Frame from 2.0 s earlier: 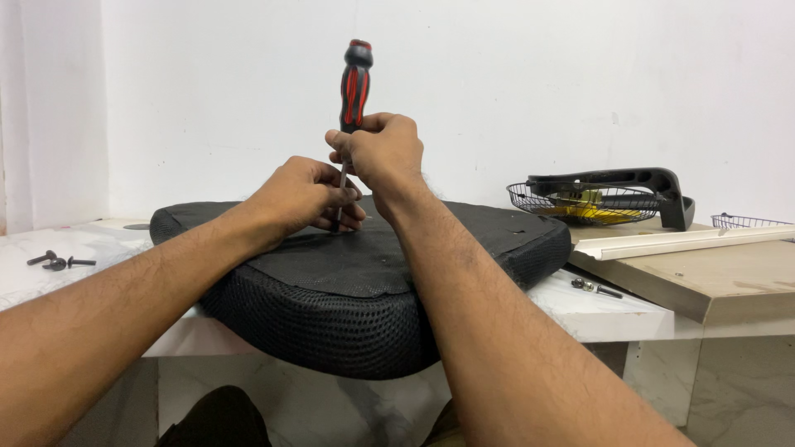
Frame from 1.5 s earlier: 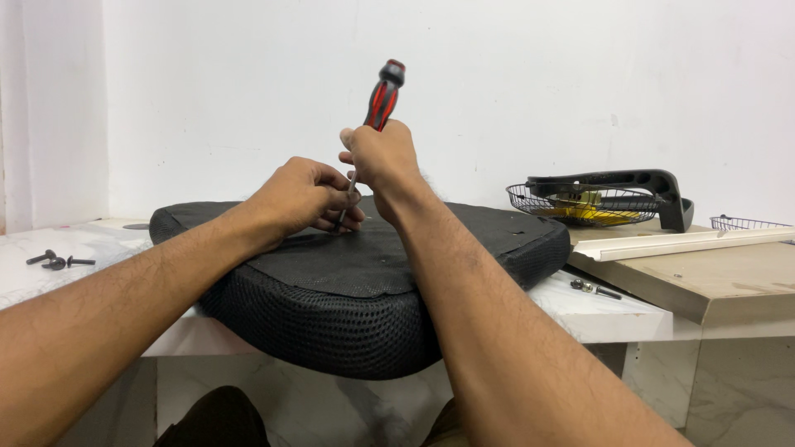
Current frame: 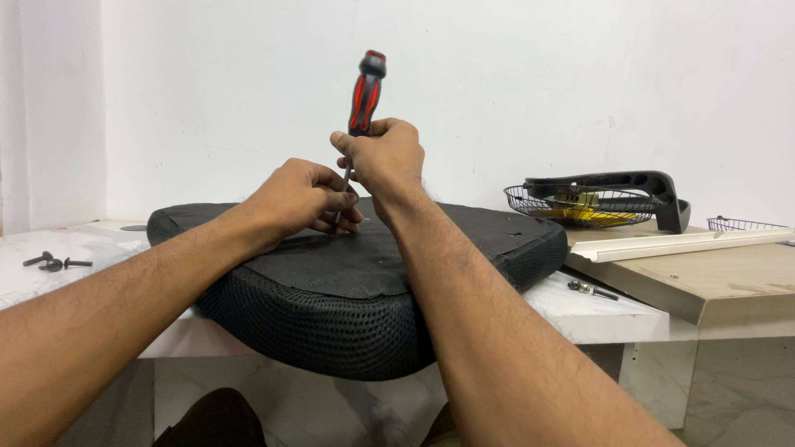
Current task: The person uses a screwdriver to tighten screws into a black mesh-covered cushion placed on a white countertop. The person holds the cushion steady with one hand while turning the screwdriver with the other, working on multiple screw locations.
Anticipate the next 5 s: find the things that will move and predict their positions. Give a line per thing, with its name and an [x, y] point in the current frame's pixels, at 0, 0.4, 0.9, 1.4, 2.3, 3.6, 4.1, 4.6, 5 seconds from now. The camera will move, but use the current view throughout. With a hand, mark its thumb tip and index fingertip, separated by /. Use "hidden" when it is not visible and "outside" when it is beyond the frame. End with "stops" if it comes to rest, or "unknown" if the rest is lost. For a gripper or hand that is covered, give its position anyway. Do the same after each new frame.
right hand: [345, 145]/[361, 142] [345, 138]/[359, 140] [345, 142]/[354, 140] [350, 143]/[360, 140] [347, 139]/[360, 145] [351, 143]/[369, 145] [355, 132]/[355, 133] [350, 140]/[366, 137] [349, 131]/[360, 135]

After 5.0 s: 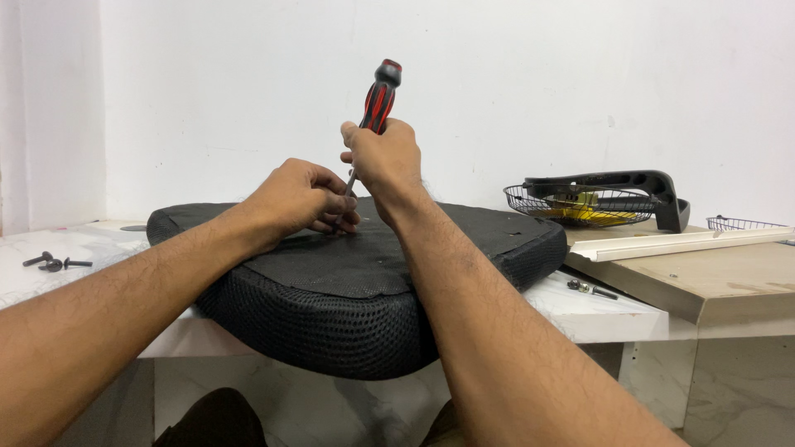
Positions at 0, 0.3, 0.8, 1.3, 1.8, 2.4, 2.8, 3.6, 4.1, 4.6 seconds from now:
red and black screwdriver: [366, 139] [363, 137] [345, 129] [349, 129] [351, 128] [356, 131] [360, 133] [355, 133] [363, 134] [357, 130]
left hand: [344, 200]/[352, 202] [350, 195]/[353, 199] [353, 191]/[337, 191] [345, 185]/[343, 193] [345, 185]/[348, 194] [352, 201]/[338, 201] [350, 200]/[341, 203] [345, 199]/[342, 203] [347, 197]/[348, 204] [351, 209]/[338, 206]
right hand: [349, 130]/[360, 134] [343, 137]/[367, 140] [328, 134]/[350, 142] [335, 137]/[358, 131] [344, 130]/[356, 126] [345, 134]/[361, 133] [344, 133]/[370, 130] [344, 136]/[358, 138] [349, 135]/[375, 131] [342, 135]/[356, 135]

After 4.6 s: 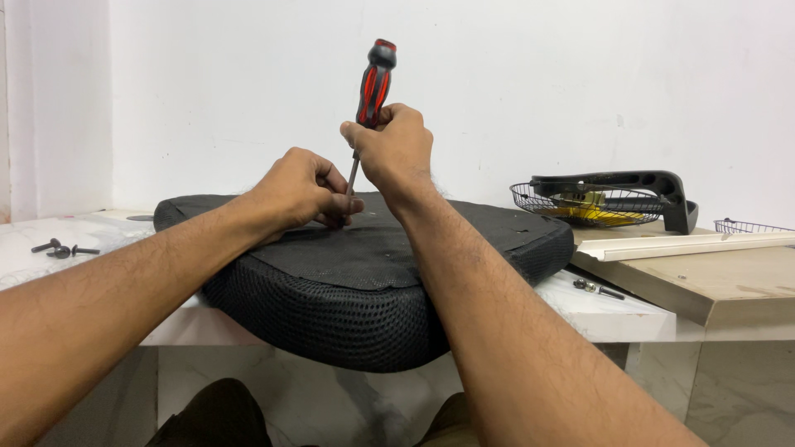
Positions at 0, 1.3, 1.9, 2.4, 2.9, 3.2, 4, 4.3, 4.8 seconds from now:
red and black screwdriver: [365, 127] [372, 130] [377, 133] [364, 128] [392, 128] [397, 127] [349, 189] [350, 186] [417, 148]
small black screw: [340, 225] [344, 224] [340, 226] [340, 225] [340, 215] [212, 195] hidden hidden hidden
small black screw: hidden hidden hidden hidden hidden hidden hidden [111, 243] [291, 167]
left hand: [357, 206]/[345, 203] [351, 198]/[352, 200] [354, 185]/[361, 188] [351, 186]/[357, 195] [350, 192]/[355, 195] [204, 183]/[208, 185] [87, 250]/[89, 246] [104, 247]/[98, 241] [292, 157]/[292, 160]
right hand: [350, 131]/[364, 131] [346, 120]/[357, 142] [356, 124]/[367, 131] [342, 126]/[356, 144] [374, 114]/[374, 146] [371, 125]/[387, 134] [307, 203]/[318, 201] [312, 200]/[321, 198] [392, 146]/[399, 154]

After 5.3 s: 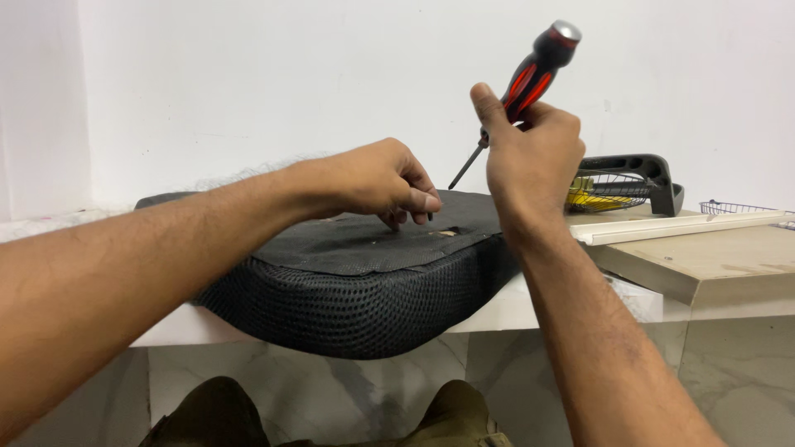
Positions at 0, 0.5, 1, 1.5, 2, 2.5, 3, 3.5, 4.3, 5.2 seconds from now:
red and black screwdriver: [507, 112] [522, 99] [511, 102] [485, 112] [493, 112] [509, 121] [484, 118] [489, 121] [480, 125] [477, 121]
small black screw: [430, 215] [447, 231] stops
left hand: [435, 204]/[431, 212] [436, 235]/[442, 224] [438, 236]/[436, 224] [440, 240]/[437, 229] [441, 238]/[438, 229] [438, 235]/[435, 230] [430, 233]/[438, 222] [428, 232]/[435, 221] [435, 237]/[434, 231] [437, 237]/[434, 229]
right hand: [480, 92]/[486, 129] [492, 75]/[495, 117] [481, 81]/[487, 123] [460, 95]/[473, 138] [470, 94]/[478, 139] [481, 104]/[486, 144] [475, 119]/[471, 125] [478, 119]/[476, 129] [470, 118]/[470, 122] [453, 118]/[455, 135]

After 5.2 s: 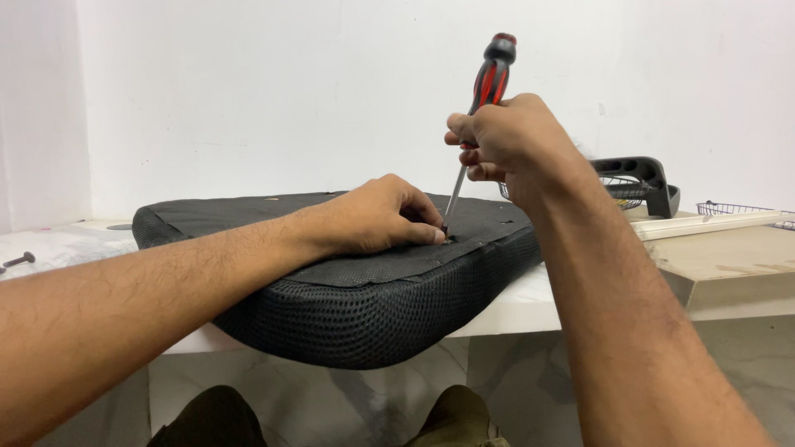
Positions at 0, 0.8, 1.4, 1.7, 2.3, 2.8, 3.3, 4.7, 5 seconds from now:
red and black screwdriver: [478, 124] [484, 124] [475, 122] [459, 132] [426, 122] [441, 129] [449, 131] [441, 121] [437, 122]
black mesh seat cushion: [348, 264] [348, 264] [349, 256] [338, 249] [340, 256] stops
small black screw: [445, 231] [445, 228] [433, 227] [397, 224] [383, 231] stops
left hand: [438, 240]/[435, 232] [485, 284]/[421, 281] [438, 284]/[408, 266] [371, 277]/[372, 226] [375, 241]/[372, 232] stops
right hand: [454, 122]/[456, 139] [473, 120]/[489, 120] [464, 121]/[480, 117] [449, 125]/[461, 123] [417, 118]/[414, 125] [421, 121]/[433, 126] [446, 127]/[441, 136] [425, 128]/[439, 127] [424, 124]/[434, 127]

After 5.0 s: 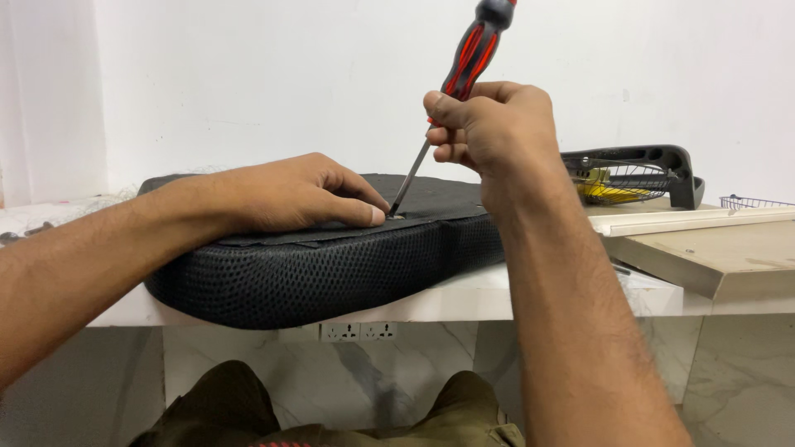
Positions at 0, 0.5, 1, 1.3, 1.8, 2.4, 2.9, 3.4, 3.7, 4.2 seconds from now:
red and black screwdriver: [450, 99] [463, 112] [467, 105] [466, 101] [468, 104] [441, 98] [442, 94] [447, 101] [451, 103] [455, 100]
right hand: [436, 101]/[447, 106] [455, 110]/[456, 122] [461, 102]/[456, 110] [455, 95]/[468, 95] [459, 101]/[467, 100] [422, 98]/[429, 106] [425, 94]/[433, 104] [443, 96]/[439, 102] [441, 100]/[444, 109] [438, 94]/[447, 105]

